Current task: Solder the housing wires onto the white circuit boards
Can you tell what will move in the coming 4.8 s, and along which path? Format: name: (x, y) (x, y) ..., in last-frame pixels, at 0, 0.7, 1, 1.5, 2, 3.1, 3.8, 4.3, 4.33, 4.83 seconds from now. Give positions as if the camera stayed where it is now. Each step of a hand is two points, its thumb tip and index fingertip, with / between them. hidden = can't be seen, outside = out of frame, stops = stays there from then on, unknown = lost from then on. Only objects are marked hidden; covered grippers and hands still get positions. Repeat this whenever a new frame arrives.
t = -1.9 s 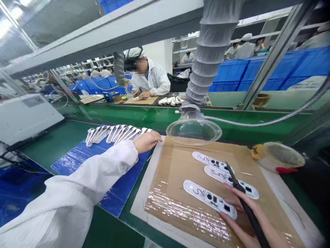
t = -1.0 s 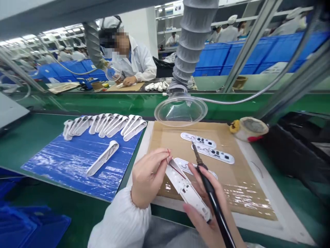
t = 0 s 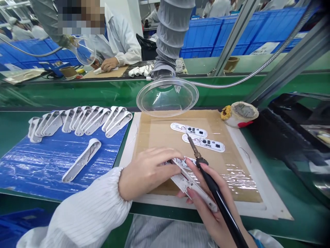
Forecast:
black soldering iron: (212, 187) (224, 177) (206, 177) (202, 170) (246, 170) hidden (233, 176) (234, 172) (231, 172) (203, 177)
white plastic housing with wires: (191, 185) (140, 195) (155, 157) (165, 150) (165, 149) (165, 149) (165, 148) (165, 148) (165, 148) (162, 151)
white oval circuit board: (186, 164) (185, 162) (166, 172) (165, 164) (164, 164) (164, 164) (164, 164) (165, 165) (165, 165) (163, 163)
left hand: (176, 170)/(182, 170) (144, 160)/(147, 159) (169, 159)/(172, 162) (178, 163)/(180, 168) (179, 163)/(181, 166) (180, 162)/(180, 166) (178, 162)/(181, 166) (175, 164)/(181, 166) (174, 165)/(181, 167) (183, 173)/(185, 175)
right hand: (195, 191)/(199, 165) (201, 176)/(210, 152) (187, 179)/(190, 153) (184, 173)/(191, 149) (247, 162)/(234, 161) unknown

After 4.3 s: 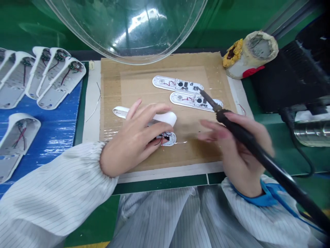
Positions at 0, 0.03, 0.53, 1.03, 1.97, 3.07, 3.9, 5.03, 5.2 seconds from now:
black soldering iron: (247, 140) (243, 140) (198, 147) (269, 142) (253, 159) (248, 147) hidden (209, 144) (252, 142)
left hand: (161, 135)/(169, 137) (160, 137)/(169, 138) (172, 146)/(174, 146) (162, 142)/(164, 145) (163, 143)/(163, 146) (159, 137)/(164, 138) (162, 138)/(165, 139) (162, 142)/(164, 142) (160, 140)/(162, 142)
right hand: (216, 136)/(229, 115) (205, 141)/(224, 115) (170, 150)/(180, 119) (257, 132)/(245, 120) (240, 146)/(224, 148) (235, 135)/(220, 140) unknown

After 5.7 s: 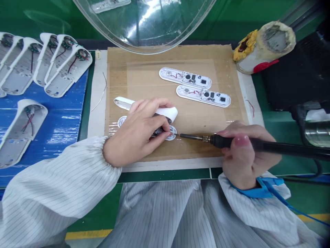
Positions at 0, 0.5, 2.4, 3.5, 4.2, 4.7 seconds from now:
black soldering iron: (247, 144) hidden (242, 107) (216, 150) (234, 134) (210, 135)
white plastic housing with wires: (69, 71) (69, 71) (61, 71) (189, 154) (125, 164) (144, 104)
white oval circuit board: (203, 96) (203, 96) (204, 98) (180, 129) (178, 128) (159, 131)
left hand: (168, 130)/(167, 133) (166, 131)/(167, 133) (80, 57)/(88, 53) (162, 144)/(170, 146) (113, 102)/(121, 103) (176, 112)/(173, 115)

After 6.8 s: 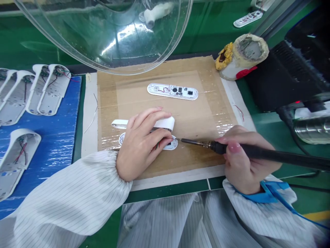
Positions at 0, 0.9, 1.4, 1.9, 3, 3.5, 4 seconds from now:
black soldering iron: (246, 152) (234, 145) (229, 143) (197, 146) hidden (237, 156) (249, 152)
left hand: (169, 138)/(170, 138) (171, 137)/(171, 139) (155, 149)/(163, 137) (172, 147)/(175, 147) (165, 145)/(164, 147) (166, 146)/(164, 148) (164, 144)/(168, 143)

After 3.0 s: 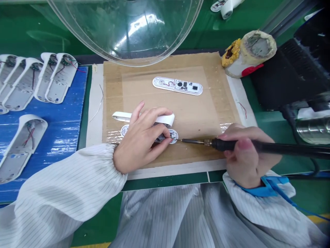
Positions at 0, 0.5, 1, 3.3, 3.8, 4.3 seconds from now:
black soldering iron: hidden (239, 147) (251, 143) outside (269, 69) outside

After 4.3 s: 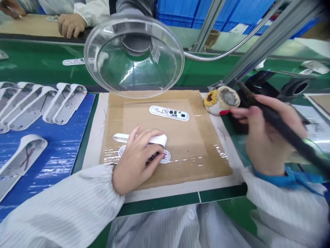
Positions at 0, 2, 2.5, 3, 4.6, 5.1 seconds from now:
black soldering iron: (272, 117) hidden hidden outside outside outside
white plastic housing with wires: (140, 139) (107, 145) (26, 9) (26, 9) hidden hidden
white oval circuit board: (144, 154) (117, 165) (286, 21) stops
tape-wrapped cup with yellow and red decorations: (222, 101) (222, 101) (222, 101) (222, 101) (217, 98) (213, 100)
left hand: (161, 152)/(163, 156) (99, 145)/(109, 141) unknown

